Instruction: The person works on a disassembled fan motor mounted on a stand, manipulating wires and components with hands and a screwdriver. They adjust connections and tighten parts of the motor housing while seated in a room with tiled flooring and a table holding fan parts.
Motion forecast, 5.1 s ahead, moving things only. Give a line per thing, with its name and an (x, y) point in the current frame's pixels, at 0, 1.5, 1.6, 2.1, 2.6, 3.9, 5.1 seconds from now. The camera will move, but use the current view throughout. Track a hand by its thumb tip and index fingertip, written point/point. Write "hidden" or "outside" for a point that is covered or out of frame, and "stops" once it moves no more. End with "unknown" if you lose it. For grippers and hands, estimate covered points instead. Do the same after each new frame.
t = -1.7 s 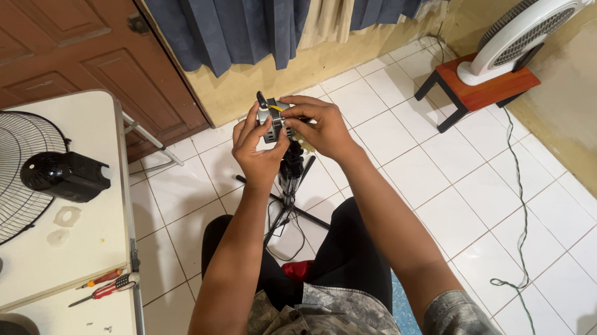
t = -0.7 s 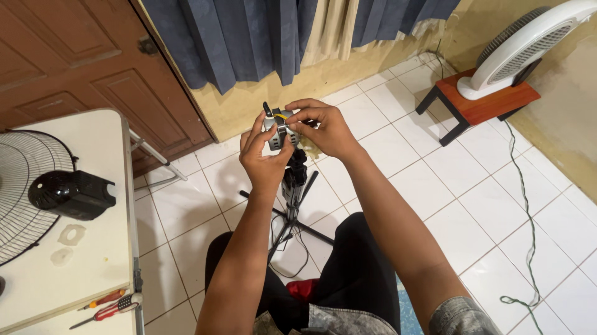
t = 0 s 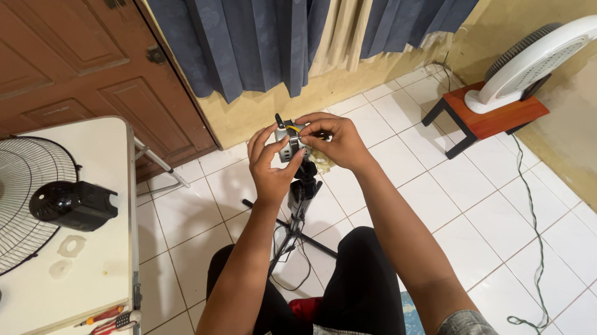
right hand: (303, 140)/(301, 136) (302, 142)/(298, 133) (303, 142)/(299, 131) (304, 144)/(299, 133) (304, 145)/(299, 133) (303, 139)/(300, 133) (298, 136)/(293, 125)

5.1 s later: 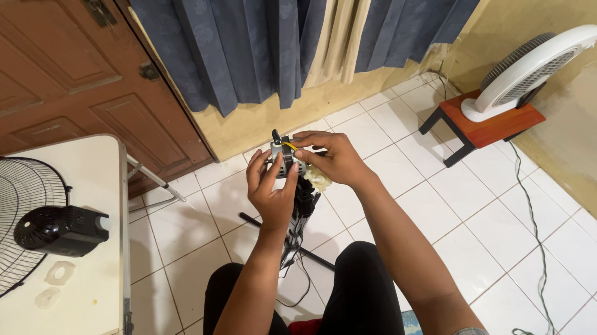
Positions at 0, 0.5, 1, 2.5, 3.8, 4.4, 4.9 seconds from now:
right hand: (297, 155)/(292, 143) (298, 154)/(293, 143) (303, 164)/(295, 144) (302, 160)/(300, 154) (305, 160)/(305, 151) (304, 154)/(303, 146) (303, 164)/(304, 154)

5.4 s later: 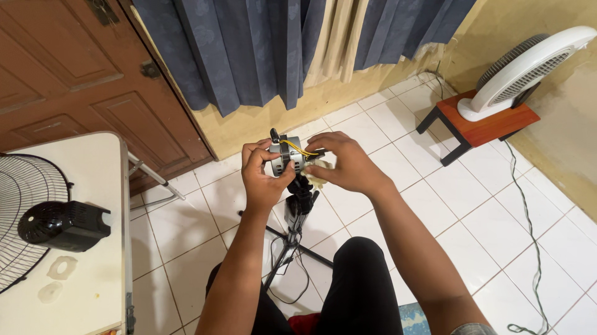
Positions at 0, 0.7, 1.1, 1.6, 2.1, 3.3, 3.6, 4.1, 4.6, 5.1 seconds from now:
cream plastic gearbox: (318, 175) (329, 151) (307, 130) (292, 136) (292, 136) (292, 136) (292, 136) hidden hidden hidden
right hand: (308, 173)/(309, 152) (325, 164)/(334, 138) (312, 141)/(307, 120) (319, 139)/(320, 127) (298, 161)/(296, 152) stops

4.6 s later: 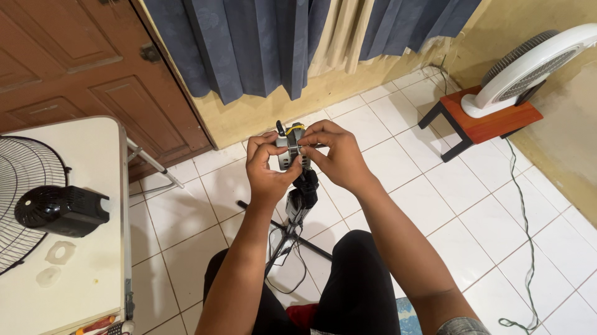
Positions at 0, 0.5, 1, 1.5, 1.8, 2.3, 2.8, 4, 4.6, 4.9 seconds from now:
right hand: (305, 152)/(300, 142) (303, 151)/(301, 142) (303, 151)/(301, 141) (304, 151)/(303, 142) (303, 152)/(303, 144) (305, 154)/(300, 142) (304, 155)/(300, 143) (303, 152)/(306, 131) (302, 152)/(303, 141) (303, 154)/(301, 143)

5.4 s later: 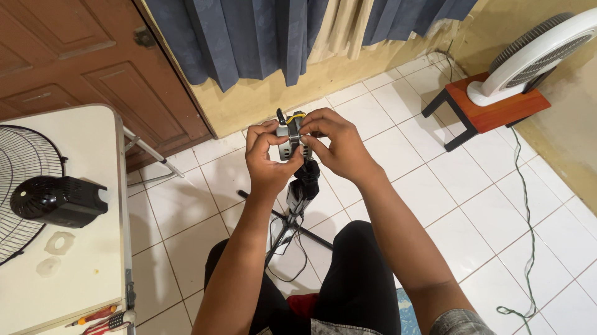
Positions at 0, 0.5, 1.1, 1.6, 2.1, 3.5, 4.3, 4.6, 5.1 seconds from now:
silver fan motor on black stand: (293, 140) (292, 139) (293, 140) (293, 140) (290, 138) (293, 129) (296, 123) stops
left hand: (300, 148)/(286, 142) (300, 148)/(286, 142) (300, 148)/(285, 143) (300, 148)/(285, 143) (296, 144)/(282, 137) (278, 144)/(269, 126) (214, 202)/(210, 202) (157, 253)/(152, 258) (94, 319)/(89, 312)
right hand: (305, 141)/(302, 131) (304, 143)/(300, 132) (303, 138)/(301, 132) (303, 141)/(302, 133) (307, 136)/(301, 124) (301, 151)/(307, 133) (237, 195)/(235, 181) (181, 233)/(175, 221) (130, 313)/(128, 294)

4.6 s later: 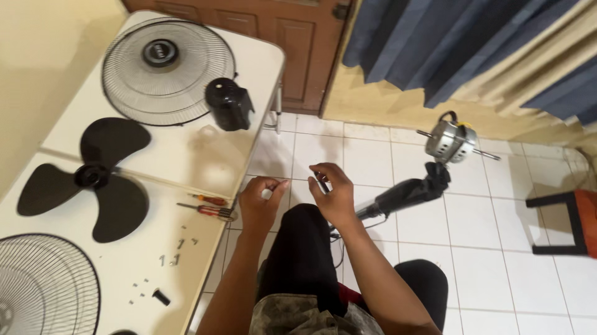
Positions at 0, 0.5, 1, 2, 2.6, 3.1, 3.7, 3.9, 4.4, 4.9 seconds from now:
silver fan motor on black stand: (451, 141) (451, 141) (451, 141) (451, 141) (426, 139) (430, 142) (428, 148) (423, 147) (408, 153) (409, 167)
screwdriver with red flag-pattern handle: (209, 210) (209, 210) (217, 202) (356, 185) (430, 199) (436, 198) (432, 201) (433, 198) (445, 183) (446, 182)
left hand: (286, 183)/(278, 186) (206, 206)/(205, 200) (202, 205)/(195, 196) (336, 165)/(341, 166) (405, 142)/(423, 121) (430, 141)/(445, 134) (431, 147)/(447, 139) (424, 143)/(440, 135) (411, 153)/(421, 138) (416, 189)/(430, 156)
right hand: (310, 179)/(312, 167) (232, 217)/(236, 203) (231, 211)/(232, 197) (347, 194)/(351, 178) (392, 194)/(413, 208) (391, 188)/(424, 193) (400, 190)/(419, 189) (401, 189)/(416, 185) (410, 192)/(419, 183) (413, 199)/(421, 184)

